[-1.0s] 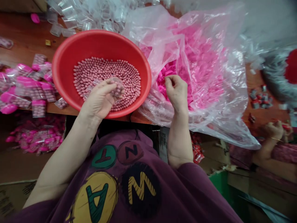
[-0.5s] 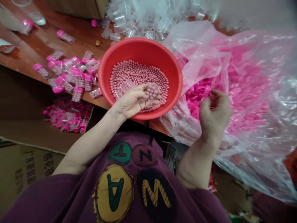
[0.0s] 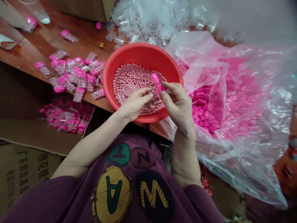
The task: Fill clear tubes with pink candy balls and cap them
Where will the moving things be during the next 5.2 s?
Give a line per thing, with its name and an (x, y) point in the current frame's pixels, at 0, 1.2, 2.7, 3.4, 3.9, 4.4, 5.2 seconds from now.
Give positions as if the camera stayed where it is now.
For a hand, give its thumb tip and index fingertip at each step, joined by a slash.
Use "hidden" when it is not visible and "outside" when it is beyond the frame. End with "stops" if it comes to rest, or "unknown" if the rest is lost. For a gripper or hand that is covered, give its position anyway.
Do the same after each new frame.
clear tube of pink candy: (153, 96) (151, 96) (151, 98) (151, 98) (152, 100) (89, 61) hidden
pink hinged cap: (158, 84) (155, 88) (156, 89) (156, 91) (156, 95) (93, 56) hidden
left hand: (155, 94)/(156, 91) (155, 95)/(156, 92) (155, 90)/(154, 94) (158, 98)/(154, 90) (153, 95)/(155, 102) (101, 53)/(102, 50) (142, 80)/(143, 84)
right hand: (160, 92)/(159, 84) (161, 96)/(158, 92) (153, 95)/(156, 78) (148, 103)/(156, 84) (147, 103)/(153, 89) (140, 96)/(137, 86) (208, 99)/(202, 95)

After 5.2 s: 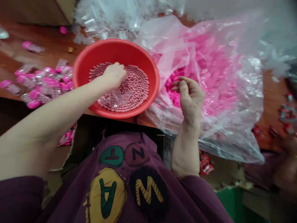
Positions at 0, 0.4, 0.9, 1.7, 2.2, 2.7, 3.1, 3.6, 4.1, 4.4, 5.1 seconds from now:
clear tube of pink candy: hidden (143, 87) (135, 90) (115, 95) (117, 94) (117, 95) (116, 96) (119, 98) (120, 92) (121, 96) (75, 82)
pink hinged cap: hidden hidden hidden (118, 83) (115, 80) (115, 83) (116, 84) (127, 84) (125, 84) (127, 89) (79, 75)
left hand: (119, 76)/(123, 80) (139, 92)/(141, 90) (137, 92)/(141, 88) (124, 90)/(125, 89) (126, 89)/(126, 88) (128, 87)/(127, 88) (131, 91)/(129, 88) (132, 90)/(130, 91) (128, 82)/(129, 87) (126, 82)/(128, 87) (53, 56)/(46, 50)
right hand: (180, 80)/(176, 78) (180, 101)/(177, 100) (172, 87)/(173, 80) (132, 90)/(127, 88) (125, 84)/(127, 82) (129, 89)/(125, 89) (130, 92)/(127, 91) (131, 71)/(123, 68) (120, 100)/(122, 77) (119, 103)/(120, 77) (127, 95)/(125, 91)

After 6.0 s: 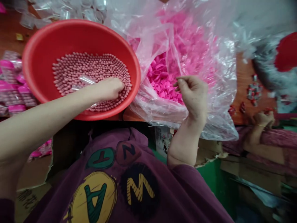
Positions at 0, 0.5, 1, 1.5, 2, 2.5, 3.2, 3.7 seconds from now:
clear tube of pink candy: (123, 89) (122, 82) (104, 89) (101, 89) (97, 83) (97, 83) (102, 87) (98, 85)
pink hinged cap: hidden hidden (141, 73) (104, 79) (110, 73) (109, 69) (95, 76) (94, 76)
left hand: (117, 92)/(118, 94) (122, 87)/(124, 88) (96, 79)/(103, 81) (94, 75)/(97, 82) (79, 69)/(93, 72) (92, 78)/(93, 73) (97, 80)/(97, 80) (93, 73)/(94, 78)
right hand: (178, 79)/(174, 79) (157, 89)/(157, 86) (143, 73)/(142, 65) (105, 81)/(97, 76) (107, 70)/(106, 65) (106, 63)/(102, 58) (96, 77)/(89, 77) (101, 75)/(106, 59)

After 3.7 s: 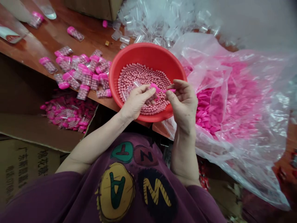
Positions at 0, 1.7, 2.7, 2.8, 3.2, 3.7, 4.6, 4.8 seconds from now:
clear tube of pink candy: (151, 95) (94, 70) stops
pink hinged cap: (156, 89) (102, 68) stops
clear tube of pink candy: hidden hidden (141, 87) (147, 86) (156, 89) (167, 93) (156, 93) (154, 94)
pink hinged cap: hidden (152, 93) (152, 92) (152, 91) (164, 89) (163, 88) (160, 86) (159, 87)
right hand: (165, 91)/(172, 80) (153, 93)/(154, 92) (153, 101)/(151, 101) (154, 94)/(152, 93) (164, 90)/(164, 91) unknown

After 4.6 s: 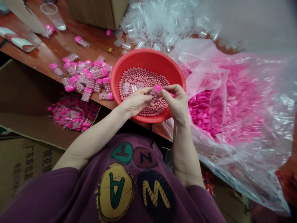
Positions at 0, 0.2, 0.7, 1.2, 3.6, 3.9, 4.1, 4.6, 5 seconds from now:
clear tube of pink candy: (155, 95) (153, 96) (149, 96) (150, 100) hidden hidden hidden hidden hidden
pink hinged cap: (158, 89) (157, 89) (154, 91) (152, 91) hidden hidden hidden hidden hidden
clear tube of pink candy: hidden hidden hidden hidden hidden hidden (162, 99) (152, 94) (149, 95)
clear plastic tube: hidden hidden hidden hidden (166, 91) (173, 88) (178, 85) hidden hidden
left hand: (154, 98)/(160, 89) (155, 93)/(158, 89) (155, 91)/(155, 90) (157, 93)/(155, 93) (144, 102)/(145, 105) unknown
right hand: (159, 89)/(162, 89) (159, 92)/(157, 89) (158, 96)/(155, 87) (146, 101)/(151, 89) (159, 97)/(161, 86) (166, 90)/(172, 80) (173, 87)/(180, 76) (157, 101)/(154, 102) (157, 92)/(152, 92)

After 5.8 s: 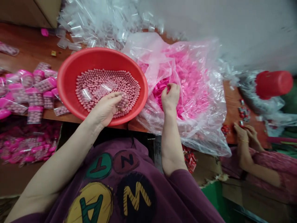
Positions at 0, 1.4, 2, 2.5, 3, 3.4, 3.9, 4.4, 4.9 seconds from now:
left hand: (122, 97)/(124, 95) (122, 93)/(122, 91) (122, 93)/(121, 93) (120, 95)/(120, 95) (122, 92)/(122, 92) (123, 93)/(123, 91) (122, 92)/(120, 90) (125, 95)/(124, 90) (125, 95)/(124, 90)
right hand: (165, 88)/(164, 85) (122, 95)/(119, 87) (123, 95)/(117, 90) (122, 97)/(116, 92) (130, 89)/(133, 81) (123, 95)/(123, 95) (125, 99)/(119, 94) (125, 96)/(120, 89) (125, 95)/(123, 85)

